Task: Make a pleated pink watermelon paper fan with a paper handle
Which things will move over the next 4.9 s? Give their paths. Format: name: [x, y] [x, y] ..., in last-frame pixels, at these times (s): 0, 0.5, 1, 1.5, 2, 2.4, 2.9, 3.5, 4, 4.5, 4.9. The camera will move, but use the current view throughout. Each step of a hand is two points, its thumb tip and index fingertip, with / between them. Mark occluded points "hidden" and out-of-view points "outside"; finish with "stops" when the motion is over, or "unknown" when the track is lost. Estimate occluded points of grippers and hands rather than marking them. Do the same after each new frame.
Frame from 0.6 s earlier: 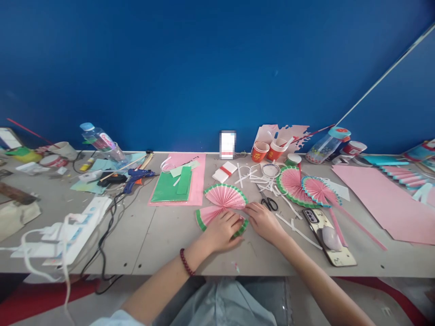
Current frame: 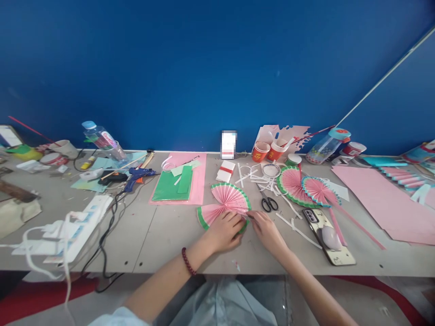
white double-sided tape roll: [271, 169] [271, 169] [271, 169] [271, 169] [271, 169] [269, 170] [279, 164] [245, 223] [243, 218] [247, 222] [252, 238]
left hand: [241, 235]/[247, 225] [241, 236]/[248, 220] [242, 236]/[247, 221] [241, 235]/[245, 223] [242, 235]/[247, 221] [241, 235]/[246, 223] [240, 242]/[246, 236] [238, 225]/[240, 208] [232, 235]/[238, 227] [232, 241]/[235, 243] [233, 240]/[236, 245]
right hand: [254, 220]/[245, 214] [252, 216]/[244, 212] [237, 181]/[232, 179] [216, 196]/[209, 195] [271, 186]/[264, 183] [275, 177]/[272, 179] [278, 173]/[277, 171] [254, 237]/[251, 237] [249, 242]/[245, 242] [248, 242]/[244, 240] [248, 238]/[246, 233]

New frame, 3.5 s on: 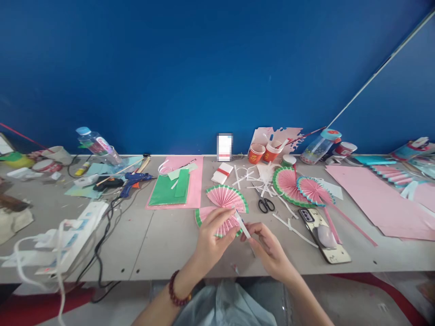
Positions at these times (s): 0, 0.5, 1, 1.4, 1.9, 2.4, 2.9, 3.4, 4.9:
white double-sided tape roll: [242, 225] [239, 220] [244, 224] [249, 240] [246, 241] [247, 244] [252, 239] [254, 233] [251, 236]
short white tape strip: hidden hidden hidden hidden [231, 235] [229, 236] [227, 234] [240, 230] [239, 235]
left hand: [235, 227]/[236, 211] [230, 238]/[235, 229] [229, 243]/[233, 245] [230, 243]/[234, 247] [225, 234]/[227, 238] [219, 234]/[220, 236] [214, 233]/[211, 224] [234, 242]/[243, 228] [234, 235]/[236, 239]

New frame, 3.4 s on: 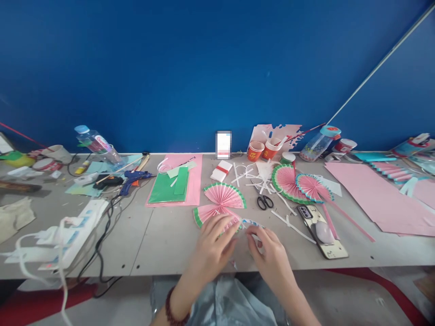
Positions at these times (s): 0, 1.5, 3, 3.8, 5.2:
white double-sided tape roll: [251, 229] [248, 232] [246, 233] [251, 223] [260, 186]
short white tape strip: [238, 226] [237, 231] hidden hidden [235, 215]
left hand: [231, 238]/[240, 225] [232, 231]/[234, 235] [231, 236]/[235, 239] [238, 252]/[246, 252] [225, 221]/[227, 207]
right hand: [251, 236]/[246, 236] [245, 241]/[240, 233] [240, 237]/[238, 237] [257, 230]/[257, 238] [233, 212]/[234, 216]

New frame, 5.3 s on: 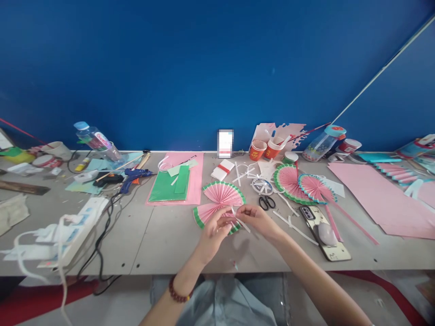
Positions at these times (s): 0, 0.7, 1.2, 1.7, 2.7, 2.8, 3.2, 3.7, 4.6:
pleated watermelon paper fan: [220, 206] [221, 205] [220, 207] [222, 208] [225, 207] [225, 207] [223, 207] [225, 210] [228, 222]
short white tape strip: [241, 221] [250, 208] [252, 193] [247, 205] [245, 225] [244, 226] [249, 223] [250, 227] [264, 223]
left hand: [229, 224]/[231, 208] [240, 233]/[244, 219] [234, 241]/[239, 232] [229, 242]/[235, 235] [231, 238]/[233, 231] [228, 236]/[231, 231] [225, 231]/[228, 227] [221, 230]/[226, 224] [224, 227]/[231, 217]
right hand: [237, 213]/[237, 217] [253, 209]/[251, 209] [250, 218]/[249, 194] [251, 234]/[245, 212] [248, 236]/[246, 216] [247, 235]/[245, 218] [252, 227]/[250, 226] [252, 228]/[251, 228] [268, 222]/[266, 223]

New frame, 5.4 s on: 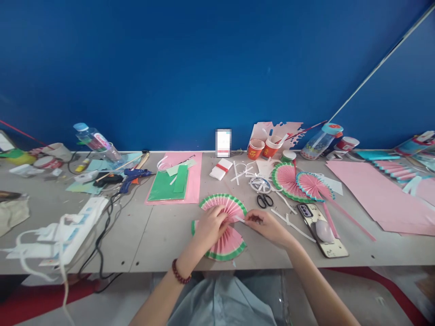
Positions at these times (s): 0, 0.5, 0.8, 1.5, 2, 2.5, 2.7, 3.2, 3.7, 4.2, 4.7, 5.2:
pleated watermelon paper fan: [222, 225] [221, 226] [221, 225] [219, 200] [219, 207] [227, 201] [222, 195] [224, 187] [223, 179] stops
short white tape strip: [240, 219] [258, 191] [260, 189] [256, 168] [256, 166] [234, 144] [232, 143] [232, 164] [225, 167] stops
left hand: [227, 221]/[229, 220] [229, 221]/[229, 225] [227, 219]/[228, 224] [220, 194]/[221, 197] [222, 197]/[222, 199] [229, 173]/[229, 171] [222, 170]/[220, 171] [219, 165]/[219, 166] [218, 163]/[218, 162] [218, 164]/[219, 163] [219, 164]/[220, 163] [221, 166]/[220, 165]
right hand: [246, 221]/[245, 223] [257, 218]/[256, 194] [250, 220]/[257, 194] [242, 189]/[252, 170] [243, 186]/[253, 168] [231, 170]/[233, 149] [233, 160]/[234, 148] [235, 168]/[237, 171] [227, 165]/[231, 171] stops

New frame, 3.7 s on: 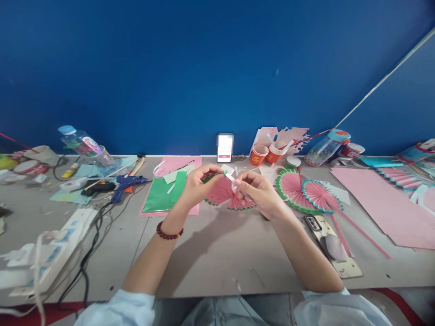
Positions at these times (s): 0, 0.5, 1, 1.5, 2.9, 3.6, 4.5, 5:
short white tape strip: [232, 180] [230, 177] [229, 176] [231, 178] [224, 177] [224, 178] [223, 180] [224, 187]
left hand: [224, 175]/[223, 173] [223, 176]/[225, 174] [224, 177]/[226, 175] [228, 179]/[226, 177] [221, 173]/[220, 175] [222, 174]/[223, 176] [220, 173]/[215, 181] [220, 177]/[216, 183]
right hand: [235, 179]/[238, 185] [234, 178]/[237, 184] [231, 178]/[235, 184] [230, 178]/[235, 184] [225, 184]/[228, 176] [225, 183]/[225, 184] [236, 182]/[230, 176] [263, 170]/[251, 169]

